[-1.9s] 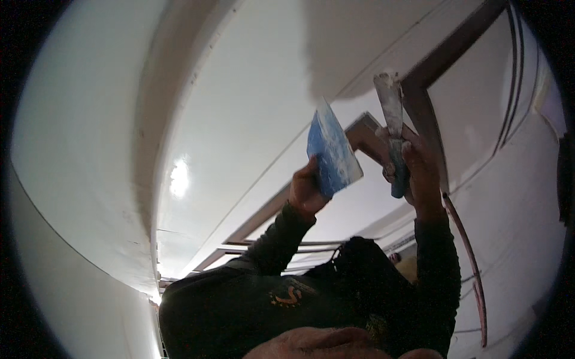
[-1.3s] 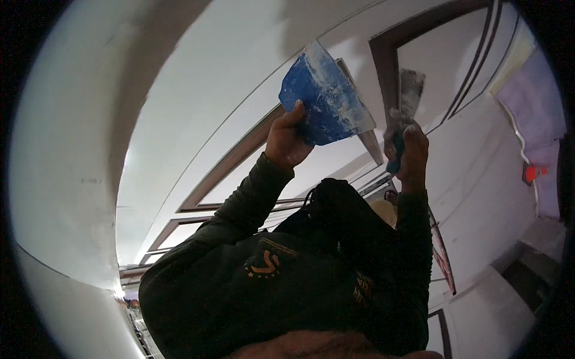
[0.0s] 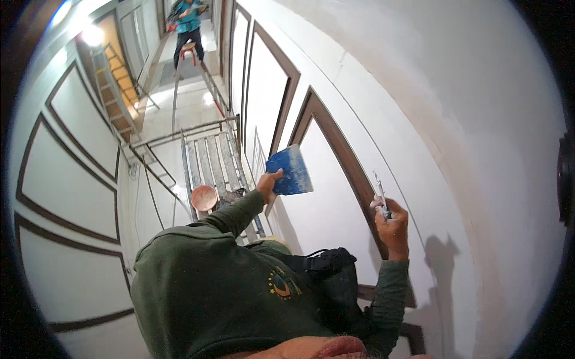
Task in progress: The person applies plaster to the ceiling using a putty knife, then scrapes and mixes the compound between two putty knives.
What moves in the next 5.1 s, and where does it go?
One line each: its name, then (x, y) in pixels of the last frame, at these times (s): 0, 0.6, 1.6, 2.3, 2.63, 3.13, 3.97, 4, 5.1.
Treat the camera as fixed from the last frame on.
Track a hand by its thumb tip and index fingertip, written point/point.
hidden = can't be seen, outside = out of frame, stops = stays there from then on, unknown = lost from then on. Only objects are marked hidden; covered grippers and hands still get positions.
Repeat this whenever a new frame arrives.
wide blue plastic scraper: (289, 171) (218, 204) (269, 193) (281, 199) (295, 201) (293, 203) (290, 202) (289, 202) (278, 184)
narrow metal putty knife with teal handle: (382, 197) (331, 176) (305, 210) (306, 211) (316, 214) (315, 213) (313, 211) (312, 212) (301, 191)
left hand: (280, 169)/(285, 170) (210, 206)/(213, 208) (267, 207)/(270, 209) (264, 226)/(266, 231) (251, 262)/(243, 259) (250, 281)/(247, 280) (293, 273)/(291, 277) stops
right hand: (378, 208)/(375, 199) (324, 185)/(327, 187) (299, 207)/(297, 206) (296, 210)/(302, 209) (308, 209)/(313, 209) (307, 209)/(311, 208) (306, 207)/(309, 208) (306, 207)/(310, 207) (293, 189)/(295, 186)

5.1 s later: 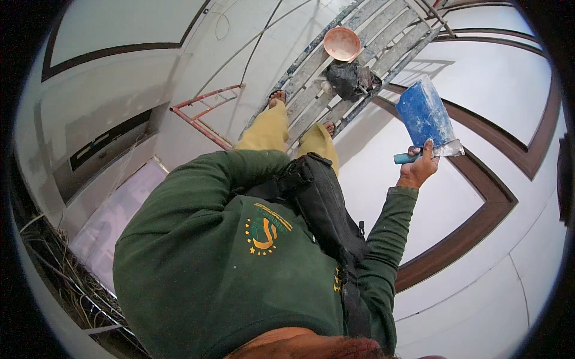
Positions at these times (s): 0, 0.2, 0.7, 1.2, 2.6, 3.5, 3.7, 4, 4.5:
wide blue plastic scraper: (425, 114) (406, 101) (376, 68) (348, 45) (371, 80) (360, 77) stops
narrow metal putty knife with teal handle: (429, 153) (411, 140) (382, 95) (360, 70) (371, 92) (374, 95) (376, 94) (358, 94) (364, 99)
left hand: (302, 183)/(302, 185) (311, 133)/(311, 134) (330, 72)/(331, 73) (341, 45)/(347, 43) (365, 85)/(367, 81) (360, 76)/(359, 73) stops
right hand: (429, 140)/(432, 141) (411, 130)/(414, 130) (382, 84)/(382, 88) (358, 59)/(360, 59) (373, 84)/(371, 82) (376, 92)/(371, 92) (380, 87)/(375, 89) (363, 87)/(360, 90) (367, 92)/(364, 94)

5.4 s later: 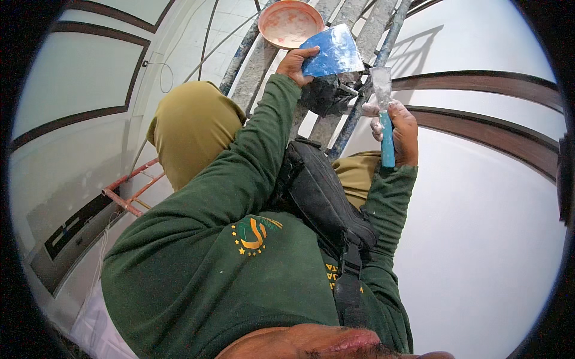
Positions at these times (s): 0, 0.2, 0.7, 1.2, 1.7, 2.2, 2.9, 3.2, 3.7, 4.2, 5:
wide blue plastic scraper: (332, 52) (336, 56) (328, 52) (334, 71) (320, 68) (324, 69) (340, 95) (316, 99) (310, 79) (352, 80) (320, 67)
narrow metal putty knife with teal handle: (385, 117) (390, 113) (374, 125) (373, 115) (369, 114) (364, 100) (387, 109) (378, 108) (359, 105) (357, 103) (361, 97)
left hand: (317, 48)/(321, 47) (322, 49)/(326, 48) (313, 48)/(319, 46) (323, 60)/(328, 61) (313, 58)/(315, 55) (317, 62)/(319, 55) (341, 89)/(337, 84) (315, 93)/(310, 84) (306, 69)/(306, 69) (342, 86)/(346, 78) (316, 61)/(310, 59)
right hand: (392, 103)/(378, 102) (395, 99)/(386, 89) (376, 115)/(373, 100) (374, 102)/(369, 92) (368, 102)/(366, 91) (362, 85)/(364, 77) (380, 101)/(387, 101) (370, 101)/(380, 101) (350, 105)/(358, 100) (347, 98)/(351, 95) (354, 93)/(354, 93)

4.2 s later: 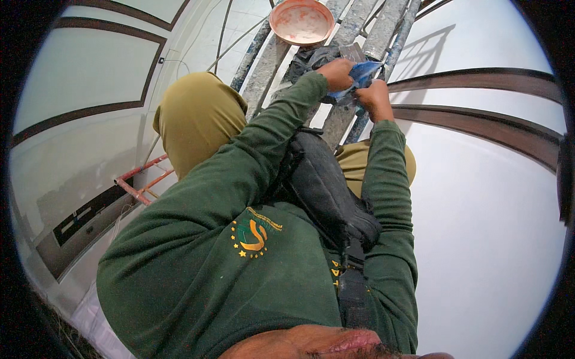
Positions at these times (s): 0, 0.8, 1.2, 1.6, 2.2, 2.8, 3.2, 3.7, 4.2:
wide blue plastic scraper: (359, 74) (328, 62) (327, 61) (315, 47) (312, 58) (280, 47) (242, 5) (257, 76) (252, 81)
narrow metal putty knife with teal handle: (365, 97) (368, 90) (364, 84) (377, 83) (370, 81) (368, 75) (327, 31) (288, 60) (276, 96)
left hand: (350, 80)/(353, 72) (323, 56)/(319, 54) (316, 54)/(317, 51) (309, 39)/(307, 34) (303, 48)/(306, 46) (263, 39)/(266, 39) outside (248, 74)/(243, 81) (246, 84)/(237, 86)
right hand: (355, 92)/(359, 89) (360, 86)/(361, 87) (354, 82)/(364, 77) (373, 79)/(381, 69) (367, 58)/(373, 45) (357, 44)/(365, 34) (316, 5)/(319, 9) (278, 52)/(284, 43) (267, 93)/(274, 82)

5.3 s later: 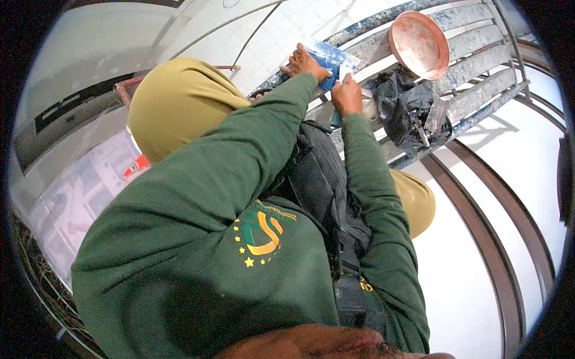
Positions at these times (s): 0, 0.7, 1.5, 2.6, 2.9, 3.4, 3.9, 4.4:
wide blue plastic scraper: (329, 63) (332, 63) (337, 51) (343, 52) (342, 52) (343, 51) (342, 59) (342, 59)
narrow metal putty knife with teal handle: (342, 90) (350, 83) (360, 88) (356, 83) (358, 83) (356, 83) (348, 83) (356, 67)
left hand: (332, 73)/(295, 44) (332, 71)/(299, 41) (332, 54)/(336, 21) (334, 57)/(345, 24) (335, 54)/(346, 24) (332, 50)/(342, 20) (333, 64)/(343, 31) (336, 68)/(338, 30)
right hand: (339, 79)/(347, 77) (346, 85)/(353, 79) (363, 94)/(365, 83) (351, 90)/(358, 78) (350, 88)/(359, 80) (350, 88)/(356, 78) (347, 85)/(350, 80) (347, 76)/(353, 69)

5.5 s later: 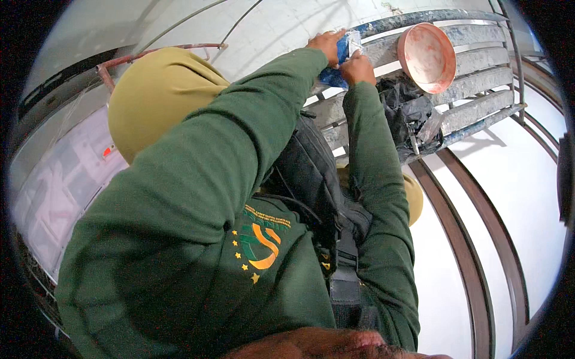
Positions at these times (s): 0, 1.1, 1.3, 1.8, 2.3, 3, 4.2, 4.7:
narrow metal putty knife with teal handle: (354, 56) (345, 56) (341, 60) (334, 57) (338, 60) (345, 53) (363, 82) (342, 86)
left hand: (335, 64)/(340, 28) (333, 52)/(336, 28) (332, 51)/(335, 30) (332, 49)/(332, 28) (335, 52)/(328, 27) (334, 52)/(331, 26) (336, 66)/(327, 34) (332, 65)/(319, 39)
right hand: (343, 62)/(352, 59) (336, 53)/(344, 52) (337, 57)/(345, 59) (330, 53)/(338, 54) (334, 52)/(343, 53) (338, 49)/(346, 47) (363, 69)/(370, 68) (337, 76)/(344, 75)

